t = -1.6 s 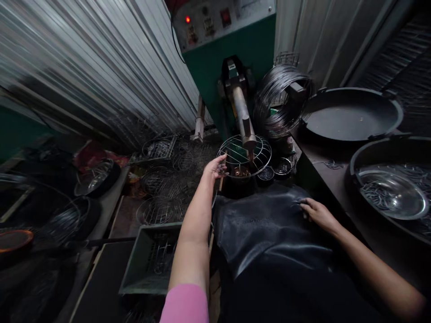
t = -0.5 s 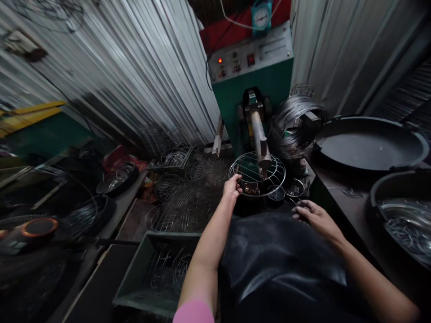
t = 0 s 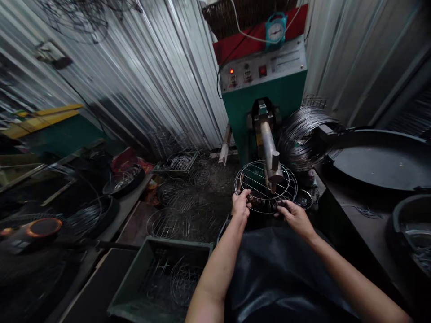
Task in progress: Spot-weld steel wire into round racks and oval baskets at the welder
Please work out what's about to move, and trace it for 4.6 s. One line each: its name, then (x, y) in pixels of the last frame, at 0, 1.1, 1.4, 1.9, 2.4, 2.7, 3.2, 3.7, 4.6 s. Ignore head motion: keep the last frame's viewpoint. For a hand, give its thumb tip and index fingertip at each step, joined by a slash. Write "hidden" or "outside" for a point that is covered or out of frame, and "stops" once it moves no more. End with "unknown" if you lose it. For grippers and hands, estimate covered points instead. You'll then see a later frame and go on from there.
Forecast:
left hand: (251, 189)/(242, 192) (241, 182)/(239, 189) (247, 190)/(242, 192) (254, 190)/(245, 191) (252, 193)/(243, 198) (254, 191)/(245, 196) stops
right hand: (276, 207)/(276, 207) (290, 204)/(286, 202) (280, 209)/(281, 206) (279, 203)/(281, 203) (290, 202)/(288, 198) (292, 210)/(289, 201) (274, 206)/(275, 204) (280, 199)/(281, 199) (273, 207)/(273, 207)

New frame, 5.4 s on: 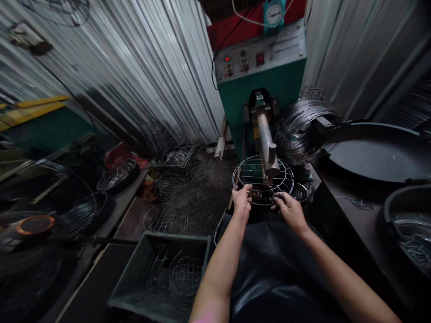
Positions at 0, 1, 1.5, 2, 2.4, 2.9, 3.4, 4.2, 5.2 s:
left hand: (252, 183)/(240, 185) (250, 181)/(241, 187) (236, 176)/(238, 184) (241, 183)/(235, 187) (240, 184)/(233, 187) (245, 182)/(234, 181) stops
right hand: (274, 197)/(273, 197) (274, 193)/(272, 193) (298, 207)/(294, 205) (299, 218)/(296, 216) (271, 196)/(268, 194) (274, 200)/(269, 199) (277, 196)/(273, 194) (274, 194)/(272, 193) (277, 192)/(275, 191)

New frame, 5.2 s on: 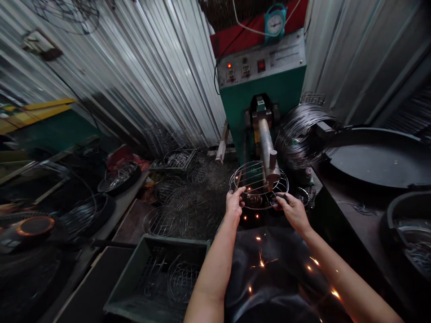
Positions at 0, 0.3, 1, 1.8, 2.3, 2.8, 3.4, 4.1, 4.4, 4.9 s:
left hand: (244, 187)/(237, 191) (236, 176)/(234, 181) (236, 192)/(230, 196) (241, 188)/(234, 190) (242, 188)/(233, 187) (243, 185)/(235, 188) (244, 185)/(237, 189) (238, 182)/(234, 187) (237, 185)/(232, 190) (240, 186)/(233, 189)
right hand: (277, 197)/(275, 196) (300, 229)/(294, 225) (301, 232)/(296, 229) (271, 202)/(270, 202) (270, 206)/(269, 206) (274, 200)/(272, 200) (273, 197)/(272, 198) (293, 217)/(289, 213) (282, 209)/(286, 208) (275, 201)/(275, 200)

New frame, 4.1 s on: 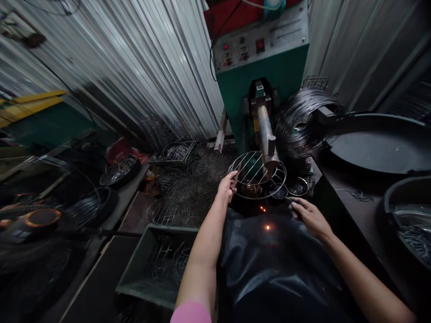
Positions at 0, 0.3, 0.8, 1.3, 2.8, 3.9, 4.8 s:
right hand: (291, 204)/(288, 201) (280, 196)/(284, 195) (273, 189)/(274, 188) unknown

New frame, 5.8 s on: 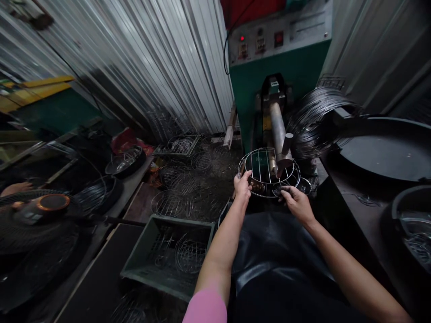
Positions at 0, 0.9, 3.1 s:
right hand: (281, 189)/(279, 189) (281, 183)/(279, 184) (352, 206)/(352, 203)

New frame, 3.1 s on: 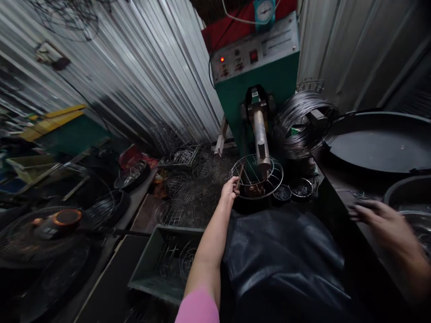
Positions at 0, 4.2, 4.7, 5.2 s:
round wire rack: (256, 177) (246, 193) (248, 191) (248, 188)
left hand: (238, 178)/(234, 182) (227, 193)/(227, 195) (230, 191)/(227, 195) (229, 188)/(223, 191)
right hand: (335, 202)/(336, 199) outside (338, 228)/(338, 228) (293, 207)/(293, 207)

